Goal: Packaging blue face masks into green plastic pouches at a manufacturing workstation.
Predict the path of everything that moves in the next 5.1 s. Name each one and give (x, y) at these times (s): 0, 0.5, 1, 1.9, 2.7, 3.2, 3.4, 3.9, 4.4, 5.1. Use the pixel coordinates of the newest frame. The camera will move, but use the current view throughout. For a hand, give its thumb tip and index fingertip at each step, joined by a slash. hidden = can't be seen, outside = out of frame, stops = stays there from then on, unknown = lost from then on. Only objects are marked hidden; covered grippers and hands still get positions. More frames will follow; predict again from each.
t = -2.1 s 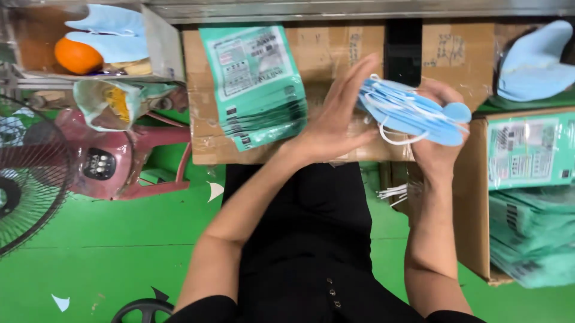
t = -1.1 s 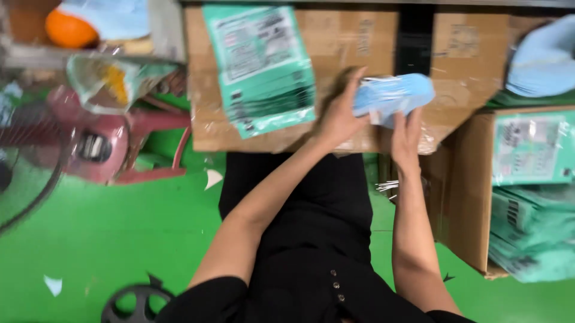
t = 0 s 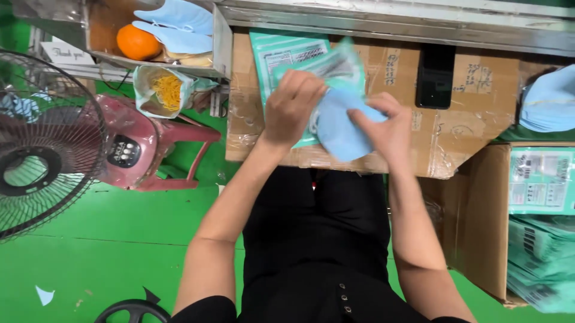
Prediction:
stack of blue face masks: (346, 124) (359, 106) (360, 62) (364, 140) hidden hidden hidden hidden hidden hidden
green plastic pouch: (328, 76) (330, 59) (352, 58) (376, 135) (396, 162) (391, 167) (379, 162) (426, 24) hidden hidden
stack of green plastic pouches: (283, 67) (283, 67) (283, 67) (283, 67) (283, 67) (283, 67) (283, 67) (283, 67) (307, 87) (303, 94)
green plastic pouch: hidden hidden (322, 87) (322, 87) (322, 87) (322, 87) (322, 87) (322, 87) (320, 71) (298, 76)
left hand: (324, 93)/(323, 87) (330, 116)/(318, 102) (345, 128)/(336, 115) (316, 131)/(315, 117) (365, 144)/(366, 142) (371, 164)/(377, 161) (344, 146)/(347, 143) (246, 89)/(230, 57) (263, 81)/(258, 70) (260, 73)/(251, 62)
right hand: (354, 110)/(356, 104) (370, 105)/(384, 86) (364, 112)/(360, 105) (419, 125)/(429, 115) (411, 160)/(423, 154) (389, 175)/(397, 167) (392, 166)/(398, 153) (477, 21)/(461, 39) (366, 62)/(370, 46) (348, 68)/(353, 52)

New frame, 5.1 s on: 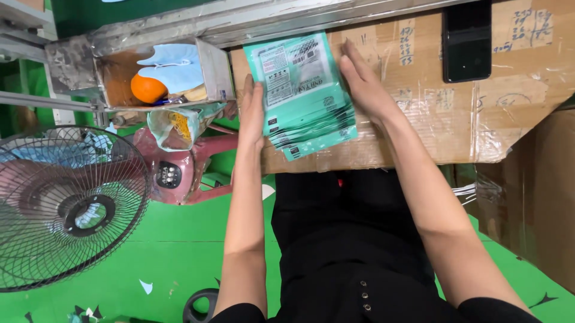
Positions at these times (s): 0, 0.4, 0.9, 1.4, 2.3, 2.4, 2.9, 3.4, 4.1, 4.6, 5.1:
stack of green plastic pouches: (300, 97) (303, 86) (294, 80) stops
stack of blue face masks: hidden hidden outside outside outside outside (410, 90) (412, 98) (399, 82) (420, 87) (420, 77)
green plastic pouch: (296, 79) (298, 67) (285, 54) stops
left hand: (259, 84)/(252, 75) (256, 87)/(256, 72) (241, 41)/outside outside outside outside (400, 130)/(375, 64) (391, 123)/(383, 80) (396, 99)/(390, 85) (400, 105)/(384, 68) (369, 101)/(364, 64)
right hand: (337, 64)/(344, 45) (356, 57)/(337, 53) (377, 64)/(354, 58) (360, 63)/(344, 53) (381, 57)/(391, 32) (412, 56)/(459, 6) (405, 111)/(451, 61) (392, 123)/(445, 61) (503, 78)/(476, 52) (411, 101)/(451, 45) (439, 92)/(445, 73)

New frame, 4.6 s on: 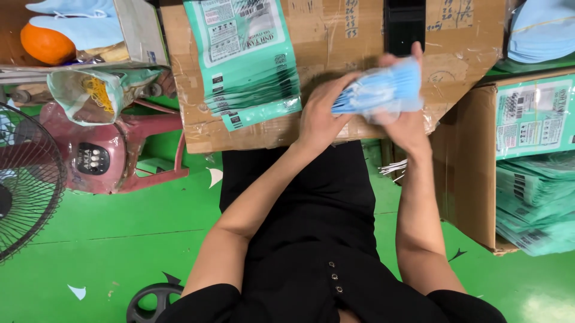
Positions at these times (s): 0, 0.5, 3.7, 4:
stack of blue face masks: (379, 91) (379, 79) (285, 207) (286, 199)
green plastic pouch: (239, 36) (239, 36) (275, 197) (282, 185)
left hand: (359, 105)/(345, 66) (329, 102)/(326, 64) (257, 190)/(256, 175) (263, 190)/(257, 173)
right hand: (371, 106)/(410, 49) (394, 93)/(401, 75) unknown

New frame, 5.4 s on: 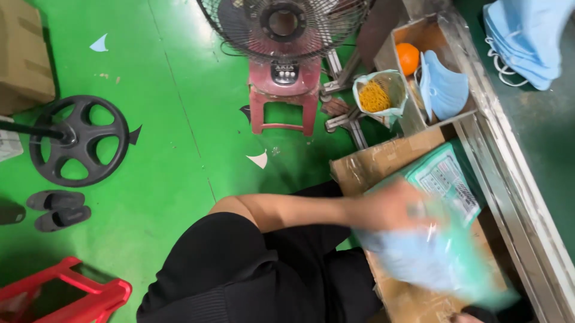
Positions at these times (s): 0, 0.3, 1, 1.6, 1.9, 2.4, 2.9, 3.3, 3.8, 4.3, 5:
stack of green plastic pouches: (438, 184) (438, 184) (465, 195) (514, 208) stops
stack of blue face masks: (413, 256) (449, 255) hidden hidden hidden hidden hidden hidden hidden hidden hidden
green plastic pouch: (436, 256) (468, 261) outside outside outside hidden hidden hidden hidden hidden hidden
stack of blue face masks: (526, 40) (526, 40) (526, 40) (526, 40) outside outside (490, 302) (484, 304) (483, 303) (495, 304) (545, 282)
green plastic pouch: (445, 182) (445, 182) (481, 189) (516, 195) (516, 195) (516, 195) (516, 195) (516, 195) (516, 195) (516, 195) (489, 186)
left hand: (431, 229)/(445, 220) (454, 217)/(472, 197) (468, 156)/(470, 153) outside outside (542, 304)/outside (438, 291)/(490, 257) (447, 291)/(482, 262) (444, 284)/(470, 264) (453, 288)/(488, 261) (461, 193)/(460, 195)

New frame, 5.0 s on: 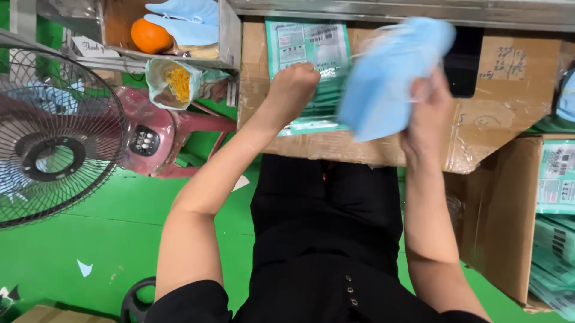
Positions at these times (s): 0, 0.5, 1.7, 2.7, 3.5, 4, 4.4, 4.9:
stack of blue face masks: (394, 79) (355, 112) (369, 41) (370, 149) outside hidden hidden hidden
green plastic pouch: (308, 54) (329, 55) (358, 51) (371, 140) outside outside hidden hidden
left hand: (308, 82)/(309, 85) (322, 86)/(329, 77) (382, 142)/(384, 131) (336, 122)/(338, 114) (301, 101)/(300, 78) (351, 121)/(361, 101) (375, 115)/(384, 101) (381, 130)/(391, 115)
right hand: (413, 77)/(418, 60) (363, 100)/(370, 88) (379, 108)/(375, 103) (411, 102)/(414, 99) outside outside outside outside

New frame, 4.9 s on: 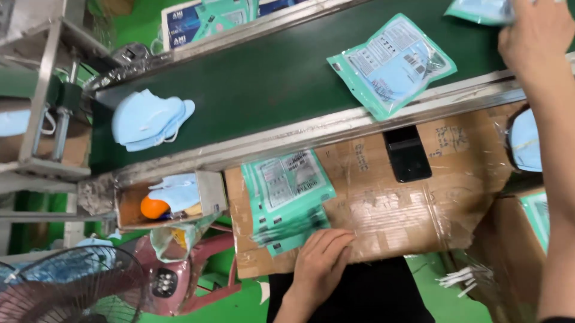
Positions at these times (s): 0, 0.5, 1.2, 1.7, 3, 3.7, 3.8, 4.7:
stack of green plastic pouches: (287, 200) (279, 190) (272, 194) (270, 202) stops
stack of blue face masks: (151, 120) (151, 120) (151, 120) (151, 120) (355, 217) (374, 208) (371, 218) (401, 198)
left hand: (349, 248)/(351, 236) (244, 208)/(230, 189) (242, 196)/(232, 185) (211, 199)/(195, 182) (367, 238)/(336, 186) (365, 217)/(353, 193) (374, 226)/(354, 185) (304, 212)/(303, 206)
right hand: (518, 30)/(518, 15) (345, 148)/(336, 142) (279, 178)/(280, 164) (337, 166)/(319, 162) (376, 216)/(379, 185) (380, 237)/(426, 177) (374, 230)/(414, 178) (431, 190)/(435, 176)

